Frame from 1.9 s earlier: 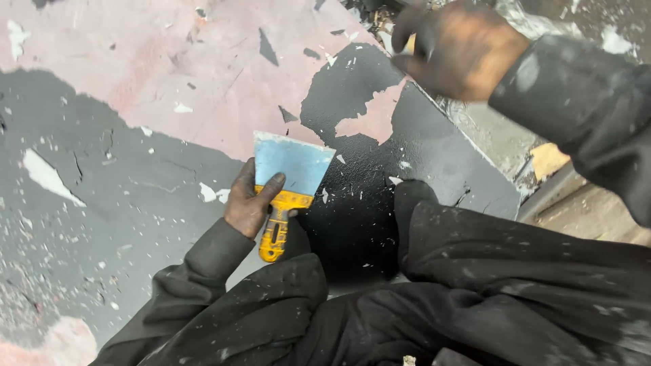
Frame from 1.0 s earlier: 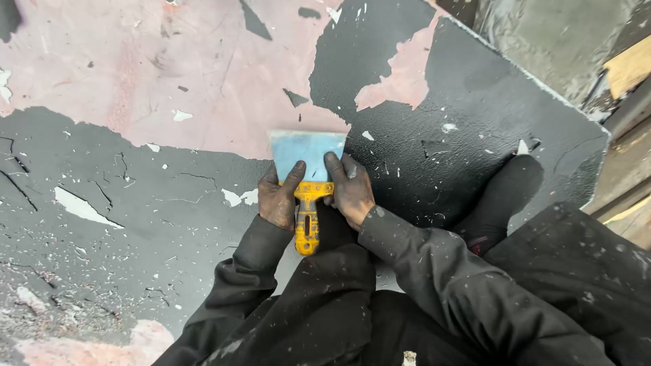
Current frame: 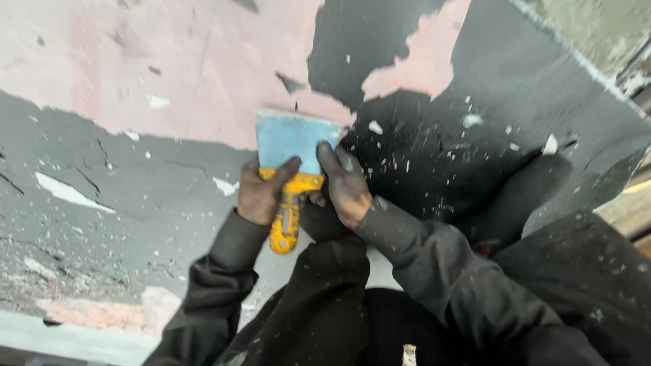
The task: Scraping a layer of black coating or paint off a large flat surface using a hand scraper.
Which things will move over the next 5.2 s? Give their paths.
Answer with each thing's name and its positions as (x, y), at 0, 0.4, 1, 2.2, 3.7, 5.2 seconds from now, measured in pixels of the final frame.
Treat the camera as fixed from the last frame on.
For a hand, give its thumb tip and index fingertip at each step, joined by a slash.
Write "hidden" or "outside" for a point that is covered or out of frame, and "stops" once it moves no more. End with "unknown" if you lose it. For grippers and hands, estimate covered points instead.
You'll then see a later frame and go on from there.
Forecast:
yellow-handled scraper with blue blade: (293, 174) (303, 170) (311, 178) (321, 179) (325, 169) (326, 161)
left hand: (298, 166)/(300, 161) (309, 157)/(310, 152) (313, 167)/(316, 163) (310, 163)/(318, 159) (316, 147)/(321, 137) (314, 140)/(318, 130)
right hand: (326, 148)/(311, 158) (334, 138)/(321, 148) (340, 152)/(327, 156) (341, 150)/(336, 156) (348, 133)/(332, 147) (343, 125)/(333, 139)

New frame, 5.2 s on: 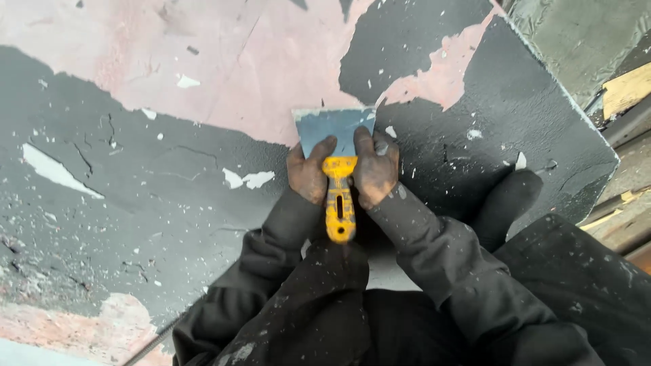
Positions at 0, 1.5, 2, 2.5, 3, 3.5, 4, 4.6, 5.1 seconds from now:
yellow-handled scraper with blue blade: (339, 163) (349, 154) (348, 149) (365, 93) (347, 154) (373, 154) (379, 145) (377, 143) (392, 140)
left hand: (330, 141)/(333, 132) (342, 136)/(345, 129) (337, 124)/(338, 114) (352, 77)/(344, 66) (343, 137)/(340, 124) (365, 135)/(365, 127) (371, 123)/(371, 115) (371, 120)/(368, 112) (385, 121)/(386, 116)
right hand: (361, 130)/(348, 142) (369, 117)/(359, 126) (366, 114)/(362, 117) (389, 93)/(394, 63) (366, 126)/(362, 124) (393, 123)/(382, 126) (399, 113)/(389, 122) (395, 108)/(398, 116) (414, 104)/(404, 116)

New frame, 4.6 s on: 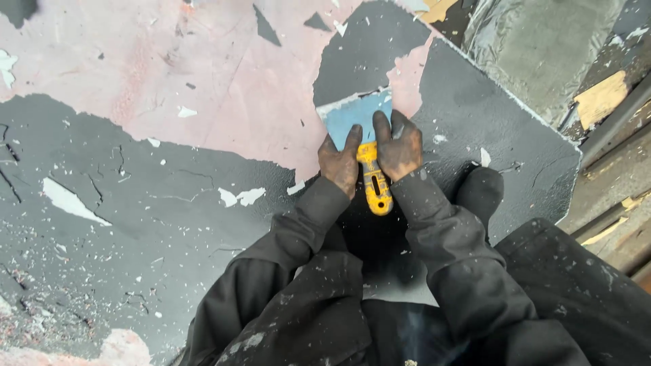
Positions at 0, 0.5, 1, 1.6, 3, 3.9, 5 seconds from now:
yellow-handled scraper with blue blade: (365, 145) (378, 141) (377, 136) (357, 160) (372, 152) (375, 153) (369, 163)
left hand: (358, 124)/(354, 119) (369, 124)/(370, 120) (370, 113)/(368, 108) (350, 156)/(357, 154) (351, 115)/(363, 126) (359, 118)/(360, 119) (349, 124)/(364, 129)
right hand: (377, 111)/(382, 120) (394, 106)/(388, 119) (394, 94)/(391, 108) (362, 130)/(363, 134) (387, 134)/(385, 134) (386, 130)/(383, 138) (376, 142)/(375, 143)

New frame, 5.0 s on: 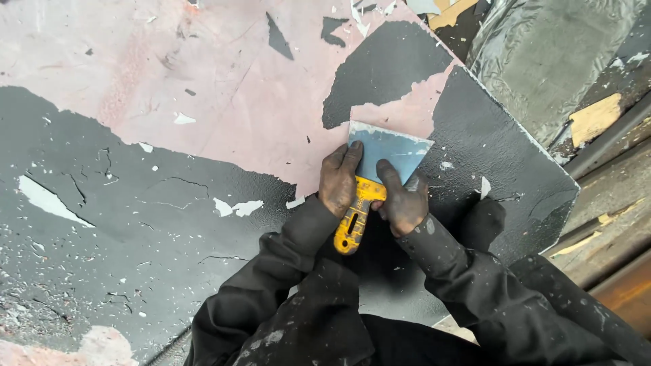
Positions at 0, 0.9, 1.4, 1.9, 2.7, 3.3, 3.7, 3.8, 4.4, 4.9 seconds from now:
yellow-handled scraper with blue blade: (374, 181) (388, 178) (386, 156) (367, 189) (353, 188) (361, 166) (343, 151) (320, 140) (335, 182) (340, 174)
left hand: (358, 142)/(371, 146) (367, 143)/(380, 152) (360, 120)/(372, 131) (344, 155)/(354, 153) (335, 165)/(335, 173) (336, 148)/(339, 155) (313, 132)/(324, 151) (289, 117)/(300, 134) (321, 156)/(311, 150) (336, 139)/(330, 139)
right hand: (383, 161)/(381, 162) (396, 154)/(393, 157) (390, 127)/(389, 134) (371, 164)/(367, 163) (360, 161)/(359, 154) (357, 135)/(361, 125) (345, 134)/(338, 123) (327, 118)/(321, 100) (344, 160)/(341, 157) (351, 157)/(351, 151)

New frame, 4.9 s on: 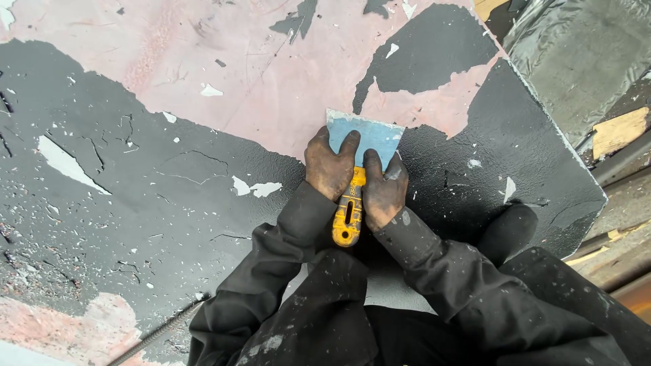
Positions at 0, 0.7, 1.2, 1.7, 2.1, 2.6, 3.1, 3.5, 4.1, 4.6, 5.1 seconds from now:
yellow-handled scraper with blue blade: (356, 170) (377, 135) (362, 168) (373, 155) (406, 163) (422, 178) (412, 165) (397, 147) (398, 173) (405, 163) (404, 143)
left hand: (355, 134)/(349, 133) (377, 89)/(360, 76) (359, 137)/(354, 134) (370, 115)/(365, 114) (405, 132)/(396, 119) (415, 142)/(414, 139) (408, 128)/(404, 128) (406, 102)/(396, 101) (398, 143)/(398, 135) (404, 128)/(396, 128) (399, 125)/(397, 119)
right hand: (369, 154)/(370, 147) (393, 118)/(393, 104) (378, 156)/(378, 143) (384, 162)/(390, 136) (417, 153)/(429, 135) (437, 159)/(440, 149) (430, 147)/(432, 138) (418, 126)/(424, 120) (416, 158)/(422, 143) (422, 150)/(427, 139) (423, 132)/(426, 114)

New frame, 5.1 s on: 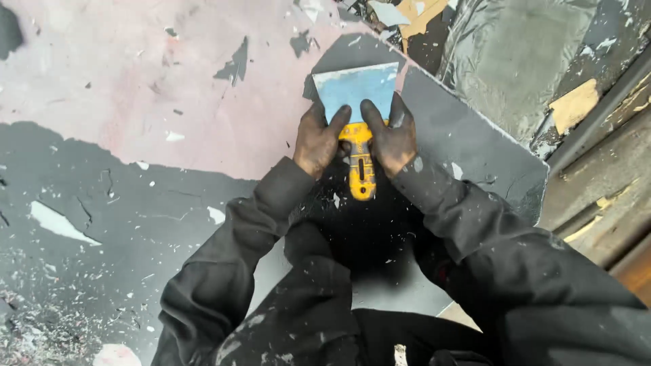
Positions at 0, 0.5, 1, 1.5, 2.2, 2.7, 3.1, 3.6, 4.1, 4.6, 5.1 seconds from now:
yellow-handled scraper with blue blade: (358, 125) (387, 160) (471, 102) (384, 141) (388, 125) (387, 127) (389, 109) (403, 64) (412, 115) (405, 115) (399, 119)
left hand: (349, 110)/(350, 109) (376, 156)/(369, 135) (463, 80)/(425, 94) (371, 114)/(354, 123) (370, 102)/(357, 106) (373, 97)/(364, 100) (369, 83)/(357, 83) (383, 34)/(370, 38) (398, 99)/(391, 97) (390, 94)/(380, 89) (385, 94)/(368, 92)
right hand: (367, 109)/(370, 97) (404, 142)/(409, 135) (495, 93)/(489, 73) (392, 126)/(401, 118) (394, 112)/(389, 101) (395, 105)/(395, 106) (391, 85)/(390, 87) (408, 33)/(402, 32) (423, 88)/(414, 86) (413, 86)/(413, 83) (407, 94)/(406, 83)

